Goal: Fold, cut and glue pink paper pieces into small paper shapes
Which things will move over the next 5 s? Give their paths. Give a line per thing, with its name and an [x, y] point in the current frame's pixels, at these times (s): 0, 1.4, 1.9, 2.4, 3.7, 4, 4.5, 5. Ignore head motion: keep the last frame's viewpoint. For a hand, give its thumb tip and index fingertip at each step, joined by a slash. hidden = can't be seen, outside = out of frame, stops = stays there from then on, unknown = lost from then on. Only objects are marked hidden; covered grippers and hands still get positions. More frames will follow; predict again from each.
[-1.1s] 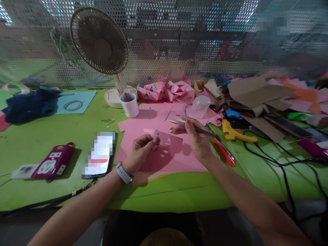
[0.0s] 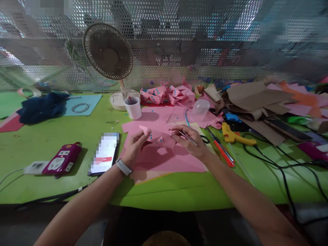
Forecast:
metal tweezers: [187, 137] [201, 126] [189, 127] [176, 134] stops
yellow hot glue gun: [233, 137] [233, 137] [233, 137] [233, 137] [248, 117] [183, 123] [178, 137] [177, 137]
folded pink paper with blue dots: [158, 137] [178, 117] [145, 129] [140, 128] [143, 130] [143, 129] [146, 132] [146, 132]
left hand: [150, 132]/[149, 138] [122, 118]/[124, 116] [147, 129]/[147, 129] [147, 131]/[145, 131] [151, 133]/[150, 133] [151, 133]/[150, 133] [156, 135]/[155, 136] [157, 136]/[156, 136]
right hand: [174, 137]/[171, 131] [189, 121]/[190, 116] [182, 127]/[175, 118] [181, 135]/[172, 131] [234, 124]/[234, 120] [179, 134]/[178, 133] [170, 144]/[170, 138] unknown

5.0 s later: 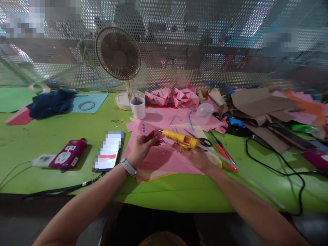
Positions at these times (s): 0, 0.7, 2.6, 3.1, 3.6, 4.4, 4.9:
yellow hot glue gun: [181, 139] [180, 139] [179, 140] [179, 140] [179, 141] [221, 142] [241, 143]
left hand: [161, 136]/[160, 136] [161, 136]/[161, 136] [162, 136]/[162, 135] [162, 136]/[161, 135] [162, 136]/[162, 135] [160, 134]/[158, 135] [157, 133]/[154, 131]

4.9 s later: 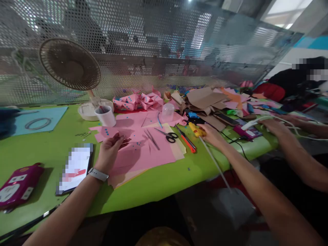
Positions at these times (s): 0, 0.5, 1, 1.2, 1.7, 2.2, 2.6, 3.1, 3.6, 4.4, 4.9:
metal tweezers: [152, 139] [152, 139] [153, 137] [158, 130] [160, 130] [149, 127] [149, 129] [149, 128] [149, 129] stops
left hand: [126, 137]/[124, 136] [124, 136]/[122, 135] [122, 136]/[120, 137] [121, 136]/[120, 136] [119, 135]/[117, 135] [119, 135]/[117, 136] [122, 135]/[119, 137] stops
right hand: [199, 135]/[196, 125] [189, 130]/[190, 131] [155, 141]/[150, 139] [160, 130]/[154, 128] [153, 132]/[156, 135] [143, 122]/[143, 127] [142, 128]/[143, 129] [143, 127]/[144, 129] [142, 128]/[143, 129] [140, 130]/[141, 130] [140, 132]/[140, 132]

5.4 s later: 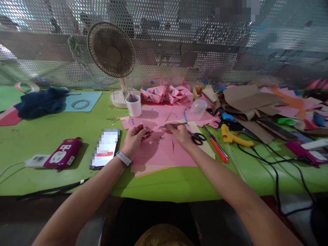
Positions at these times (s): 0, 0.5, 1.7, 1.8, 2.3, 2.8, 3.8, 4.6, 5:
folded pink paper with blue dots: [140, 126] [141, 126] [142, 126] [143, 126] [149, 129] stops
left hand: [149, 128]/[146, 128] [149, 128]/[146, 129] [149, 128]/[146, 128] [150, 128]/[146, 128] [154, 132]/[152, 132] stops
right hand: [166, 125]/[165, 124] [167, 124]/[166, 125] [168, 121]/[168, 124] [170, 120]/[170, 122] [167, 124]/[166, 124] [167, 125]/[166, 125] [166, 131]/[164, 128] stops

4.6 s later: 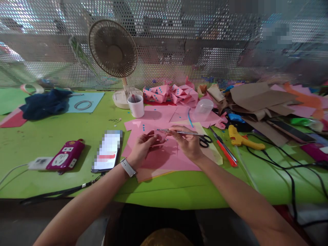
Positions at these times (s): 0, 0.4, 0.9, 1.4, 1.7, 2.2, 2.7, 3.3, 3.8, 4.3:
metal tweezers: [180, 132] [180, 132] [186, 130] [190, 129] [181, 135] [177, 136] [177, 136] [183, 136] [185, 128] [184, 130]
left hand: [159, 135]/[156, 134] [159, 135]/[156, 134] [159, 135]/[156, 134] [162, 137]/[161, 138] [162, 138]/[162, 139] [163, 137]/[163, 139] [162, 136]/[160, 131] [160, 136]/[158, 135] stops
right hand: [170, 133]/[167, 131] [171, 133]/[168, 131] [175, 129]/[174, 125] [179, 126]/[175, 121] [169, 132]/[167, 129] [167, 136]/[165, 134] [166, 136]/[164, 135] [173, 131]/[169, 123] [176, 127]/[175, 124] [174, 127]/[174, 124]

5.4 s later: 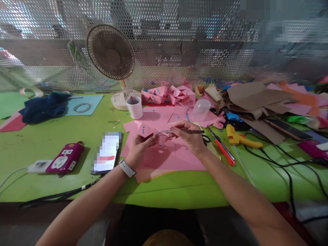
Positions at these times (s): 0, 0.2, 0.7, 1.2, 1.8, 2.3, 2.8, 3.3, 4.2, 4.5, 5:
metal tweezers: [180, 132] [180, 132] [181, 132] [181, 133] [181, 133] [182, 131] [176, 138] [176, 139] [178, 138] [181, 137] [180, 137]
left hand: [159, 136]/[158, 137] [158, 136]/[158, 138] [158, 137]/[158, 137] [159, 137]/[157, 139] [159, 137]/[156, 138] [158, 137]/[157, 138] [160, 137]/[159, 134] [157, 136]/[153, 130] [149, 130]/[149, 133] [152, 133]/[148, 130] [151, 130]/[150, 133]
right hand: [171, 128]/[172, 128] [171, 129]/[172, 128] [172, 128]/[172, 127] [172, 128]/[171, 125] [172, 129]/[172, 126] [172, 127]/[169, 126] [163, 138]/[161, 137] [161, 138]/[159, 138] [163, 137]/[164, 140] [165, 134]/[166, 137] [166, 134]/[166, 137]

